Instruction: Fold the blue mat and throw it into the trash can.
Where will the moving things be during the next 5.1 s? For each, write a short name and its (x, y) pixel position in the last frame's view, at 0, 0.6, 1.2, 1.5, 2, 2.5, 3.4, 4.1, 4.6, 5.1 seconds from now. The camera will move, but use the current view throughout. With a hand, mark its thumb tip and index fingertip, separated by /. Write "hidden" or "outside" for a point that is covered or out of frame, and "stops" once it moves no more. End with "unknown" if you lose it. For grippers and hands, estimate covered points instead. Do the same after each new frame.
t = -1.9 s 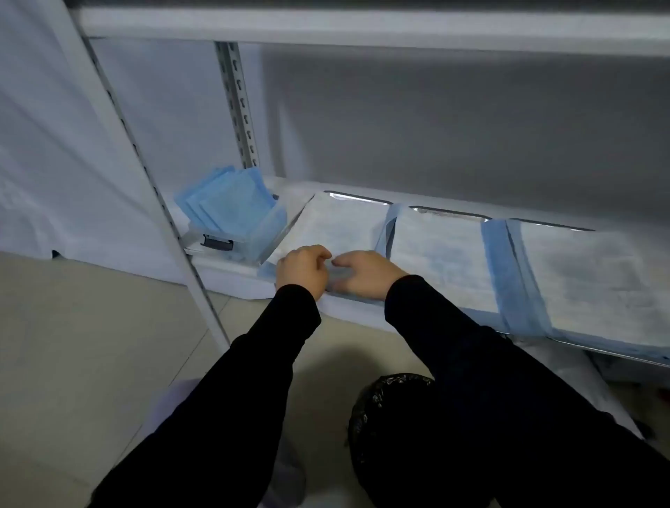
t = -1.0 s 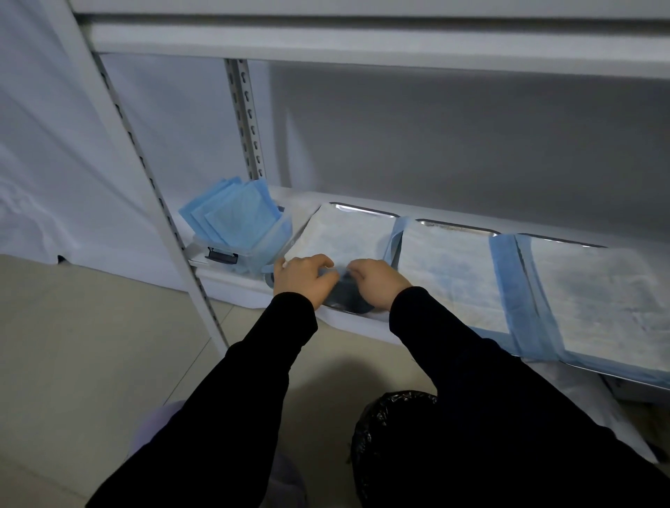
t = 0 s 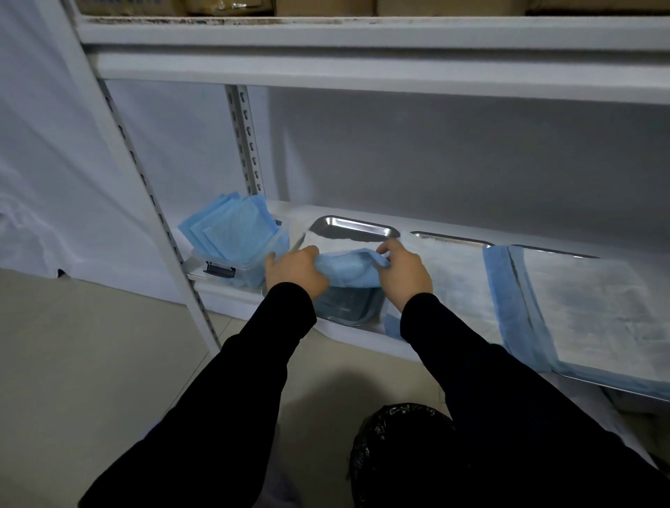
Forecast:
blue and white absorbent mat: (350, 263) (350, 257) (353, 260) (353, 261) (352, 261) (342, 261) (341, 258) (339, 265) stops
left hand: (312, 272)/(313, 262) (299, 243)/(301, 235) (312, 257)/(308, 239) (335, 260)/(329, 241) (348, 275)/(330, 257) (371, 288)/(350, 266) (309, 250)/(315, 245) (306, 260)/(300, 253) (305, 267)/(294, 254) (310, 262)/(293, 253)
right hand: (385, 262)/(378, 252) (403, 247)/(393, 243) (391, 260)/(395, 218) (373, 265)/(354, 251) (393, 262)/(401, 241) (390, 259)/(396, 241) (347, 280)/(366, 248) (376, 268)/(377, 239) (330, 290)/(333, 272) (333, 303)/(333, 273)

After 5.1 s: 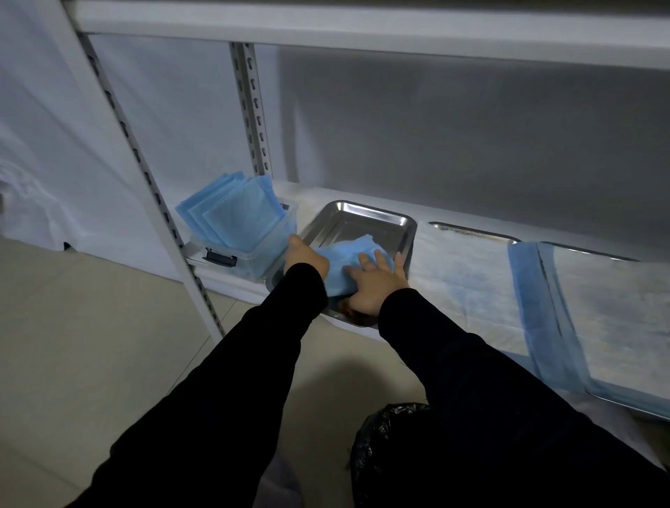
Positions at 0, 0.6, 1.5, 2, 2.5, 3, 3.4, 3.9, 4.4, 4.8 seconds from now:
blue and white absorbent mat: (349, 263) (347, 257) (354, 261) (357, 267) (352, 268) (359, 271) (357, 257) (368, 244) (430, 274) (469, 343)
left hand: (318, 253)/(300, 241) (309, 254)/(315, 234) (335, 249)/(322, 250) (342, 266)/(342, 248) (340, 272)/(329, 259) (343, 267)/(332, 254) (356, 263)/(336, 249) (365, 242)/(350, 240) (419, 267)/(413, 254) (467, 356)/(459, 344)
right hand: (341, 299)/(343, 265) (372, 273)/(361, 273) (384, 262)/(392, 253) (353, 279)/(357, 257) (358, 278)/(370, 251) (372, 269)/(376, 257) (372, 267)/(382, 248) (393, 258)/(390, 236) (458, 268)/(456, 270) (508, 354)/(487, 336)

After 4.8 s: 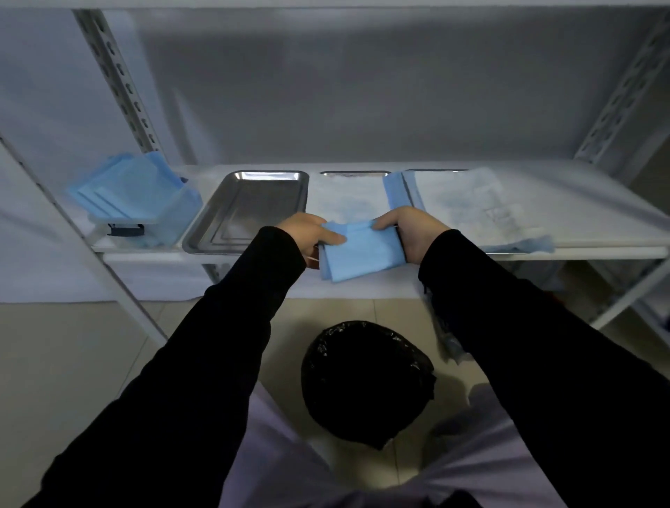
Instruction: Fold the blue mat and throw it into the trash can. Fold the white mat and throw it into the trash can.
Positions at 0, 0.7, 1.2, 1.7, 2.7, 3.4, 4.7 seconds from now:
blue and white absorbent mat: (361, 250) (366, 339) (357, 406) stops
left hand: (344, 241)/(340, 238) (353, 333)/(346, 324) (352, 321)/(348, 310) (357, 272)/(356, 272) (325, 235)/(330, 223) (315, 229)/(334, 221) (315, 207)/(321, 209)
right hand: (371, 232)/(363, 232) (386, 322)/(380, 318) (371, 315)/(370, 303) (363, 286)/(353, 284) (337, 251)/(340, 224) (347, 245)/(344, 244) (381, 214)/(378, 207)

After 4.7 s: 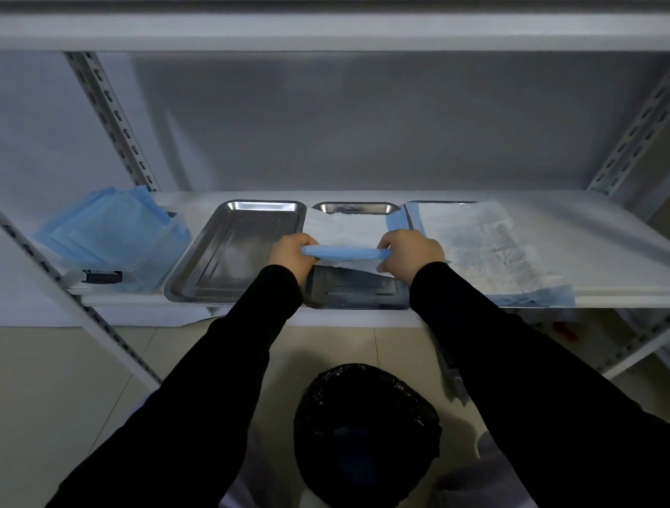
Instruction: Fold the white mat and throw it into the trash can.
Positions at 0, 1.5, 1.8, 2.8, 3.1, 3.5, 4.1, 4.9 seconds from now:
white absorbent mat with blue edges: (350, 242) (354, 229) (358, 233) (368, 227) (365, 226) (353, 231) (362, 234) (360, 241)
left hand: (310, 252)/(317, 252) (319, 223)/(309, 204) (321, 228)/(315, 207) (327, 222)/(325, 212) (313, 222)/(319, 214) (322, 244)/(323, 238) (338, 241)/(331, 228) (340, 232)/(333, 206)
right hand: (382, 261)/(379, 251) (379, 227)/(389, 187) (352, 240)/(357, 213) (352, 244)/(354, 239) (364, 246)/(354, 246) (372, 247)/(360, 244) (389, 245)/(385, 235) (396, 238)/(401, 212)

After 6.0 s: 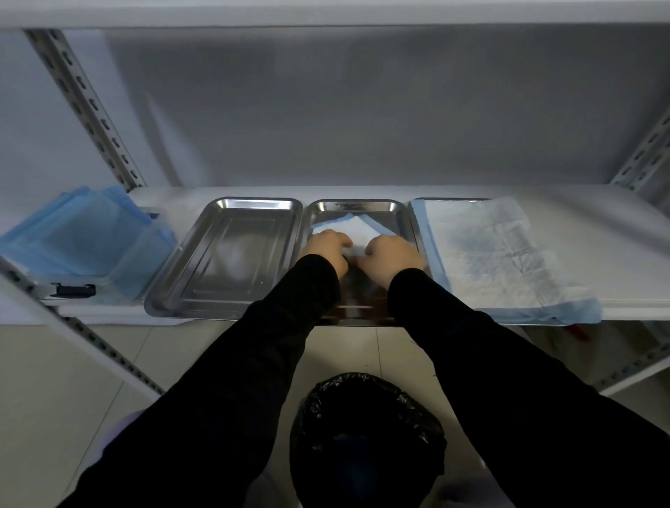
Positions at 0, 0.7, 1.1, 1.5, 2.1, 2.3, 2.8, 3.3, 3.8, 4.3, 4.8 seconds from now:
white absorbent mat with blue edges: (353, 235) (352, 242) (363, 244) (360, 251) (355, 253) (354, 254) (357, 237) (376, 265) (386, 322) (373, 383) (355, 476)
left hand: (337, 256)/(347, 237) (342, 252)/(347, 241) (356, 253)/(337, 244) (343, 229)/(334, 242) (343, 243)/(328, 241) (339, 254)/(336, 247) (330, 246)/(341, 235) (348, 274)/(345, 260) (351, 343)/(351, 338) (339, 410)/(339, 389) (337, 407)/(338, 379)
right hand: (359, 249)/(370, 257) (354, 281)/(350, 251) (363, 254)/(375, 234) (375, 237)/(393, 213) (355, 261)/(355, 242) (361, 253)/(355, 239) (357, 237)/(375, 224) (376, 272)/(385, 260) (395, 340)/(400, 334) (389, 400)/(385, 380) (393, 406)/(380, 378)

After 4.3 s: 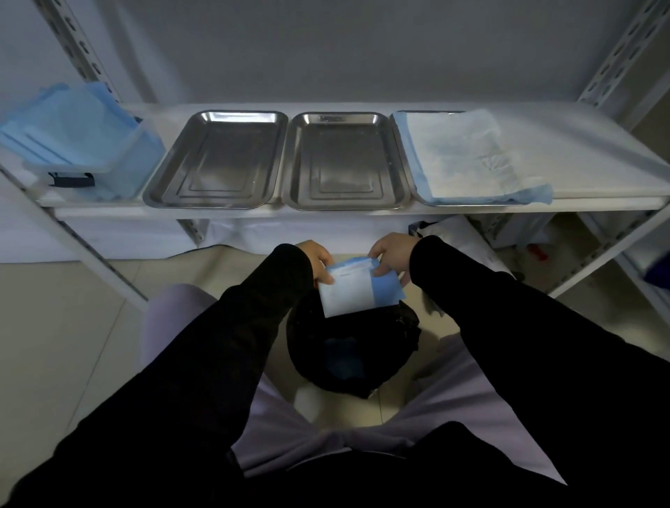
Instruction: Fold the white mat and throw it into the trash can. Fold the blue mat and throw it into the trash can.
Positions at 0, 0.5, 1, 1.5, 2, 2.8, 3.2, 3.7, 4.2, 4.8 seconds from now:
white absorbent mat with blue edges: (358, 287) (342, 363) stops
blue and white absorbent mat: (463, 158) (463, 158) (463, 158) (463, 158) (463, 158) (463, 158) (463, 158) (453, 149) (449, 148) (448, 149)
left hand: (330, 284)/(328, 273) (328, 288)/(328, 270) (354, 241)/(358, 237) (365, 174)/(374, 174) (387, 161)/(399, 125) (442, 167)/(452, 150) (435, 163)/(443, 158) (442, 157)/(440, 167) (441, 142)/(431, 142) (414, 144)/(417, 144)
right hand: (372, 273)/(369, 263) (376, 283)/(364, 268) (358, 252)/(355, 246) (378, 185)/(367, 185) (401, 182)/(393, 145) (442, 203)/(443, 168) (451, 195)/(441, 174) (443, 156)/(449, 129) (481, 168)/(484, 173) (498, 162)/(492, 162)

